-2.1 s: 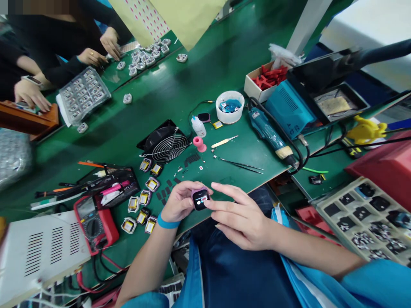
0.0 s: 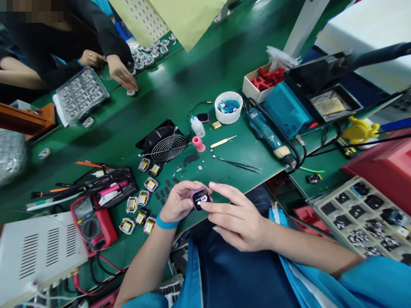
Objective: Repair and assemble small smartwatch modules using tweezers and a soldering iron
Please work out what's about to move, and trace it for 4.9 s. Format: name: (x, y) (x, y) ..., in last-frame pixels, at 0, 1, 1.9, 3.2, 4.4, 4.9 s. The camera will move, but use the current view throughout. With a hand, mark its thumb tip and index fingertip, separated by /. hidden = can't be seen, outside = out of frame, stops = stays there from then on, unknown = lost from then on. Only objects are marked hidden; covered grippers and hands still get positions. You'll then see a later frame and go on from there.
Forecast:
purple smartwatch module with attached battery: (201, 199) (201, 200) (212, 206) (220, 212) (205, 244) (207, 239)
black tweezers: (240, 164) (240, 164) (240, 164) (240, 164) (237, 168) (277, 200)
left hand: (194, 204)/(200, 190) (193, 205)/(202, 184) (216, 209)/(220, 195) (207, 211)/(203, 195) (185, 253)/(211, 224) (187, 244)/(215, 221)
right hand: (217, 225)/(209, 224) (221, 217)/(214, 211) (218, 207)/(227, 214) (226, 205)/(235, 216) (239, 167)/(244, 172) (246, 208)/(248, 208)

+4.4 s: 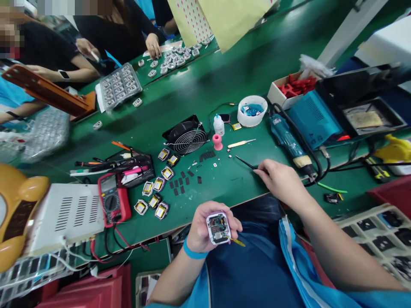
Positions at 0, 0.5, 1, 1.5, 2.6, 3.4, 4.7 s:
purple smartwatch module with attached battery: (218, 228) (221, 225) (225, 224) (227, 223) (231, 231) (232, 227) (233, 233)
black tweezers: (253, 169) (303, 192) (279, 237) (277, 234) (285, 232) (282, 227) (289, 235)
left hand: (200, 232)/(225, 212) (202, 224)/(229, 210) (208, 223)/(229, 211) (211, 222)/(231, 209) (214, 227)/(233, 213) (216, 222)/(237, 215) (215, 228)/(235, 216)
right hand: (255, 169)/(259, 174) (265, 201)/(267, 200) (244, 231)/(233, 234) (244, 229)/(234, 231) (257, 237)/(248, 240) (253, 232)/(243, 229) (262, 244)/(251, 245)

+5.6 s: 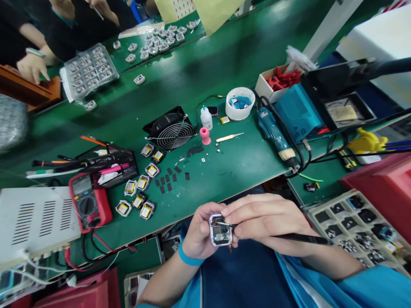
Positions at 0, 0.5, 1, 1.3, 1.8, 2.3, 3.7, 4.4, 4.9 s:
purple smartwatch module with attached battery: (221, 230) (222, 229) (221, 228) (220, 228) (220, 226) (220, 227) (218, 226) (205, 189) (204, 191)
black tweezers: (276, 235) (276, 234) (272, 233) (271, 232) (267, 229) (267, 228) (264, 212) (233, 166) (243, 161)
left hand: (204, 227)/(223, 213) (204, 228)/(224, 212) (205, 228)/(223, 210) (205, 229)/(222, 211) (205, 227)/(223, 210) (204, 227)/(223, 211) (203, 225)/(221, 208) (211, 193)/(206, 176) (204, 196)/(202, 182)
right hand: (246, 243)/(236, 244) (241, 236)/(232, 238) (240, 236)/(231, 236) (239, 234)/(229, 236) (238, 230)/(229, 234) (239, 231)/(231, 234) (243, 221)/(236, 223) (227, 170)/(235, 179) (218, 199)/(212, 200)

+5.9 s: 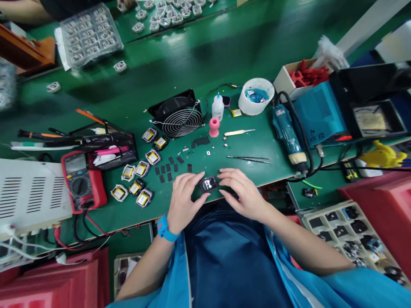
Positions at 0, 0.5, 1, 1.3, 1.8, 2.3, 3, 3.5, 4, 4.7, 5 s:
left hand: (208, 191)/(206, 173) (206, 192)/(214, 172) (211, 191)/(212, 173) (212, 191)/(211, 174) (211, 191)/(212, 175) (210, 191)/(212, 175) (210, 193)/(211, 175) (208, 192)/(204, 182) (214, 195)/(219, 179) (213, 195)/(210, 181) (214, 195)/(209, 182)
right hand: (222, 191)/(216, 187) (223, 196)/(217, 193) (223, 201)/(217, 200) (226, 199)/(218, 196) (230, 199)/(219, 203) (228, 200)/(213, 203) (226, 195)/(213, 192) (230, 193)/(218, 190) (236, 200)/(222, 202) (232, 202)/(218, 206) (232, 201)/(218, 203)

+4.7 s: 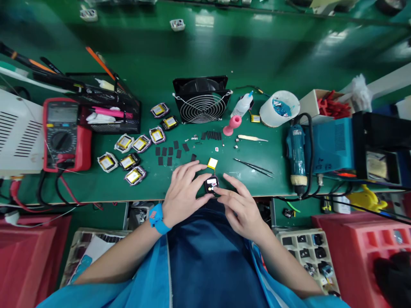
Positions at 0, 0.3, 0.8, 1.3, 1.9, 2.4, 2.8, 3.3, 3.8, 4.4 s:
right hand: (229, 205)/(216, 205) (230, 204)/(217, 202) (229, 201)/(218, 198) (225, 206)/(209, 202) (228, 204)/(215, 202) (229, 203)/(215, 202) (235, 192)/(225, 191) (229, 197)/(220, 196) (233, 197)/(223, 195) (236, 200)/(224, 206)

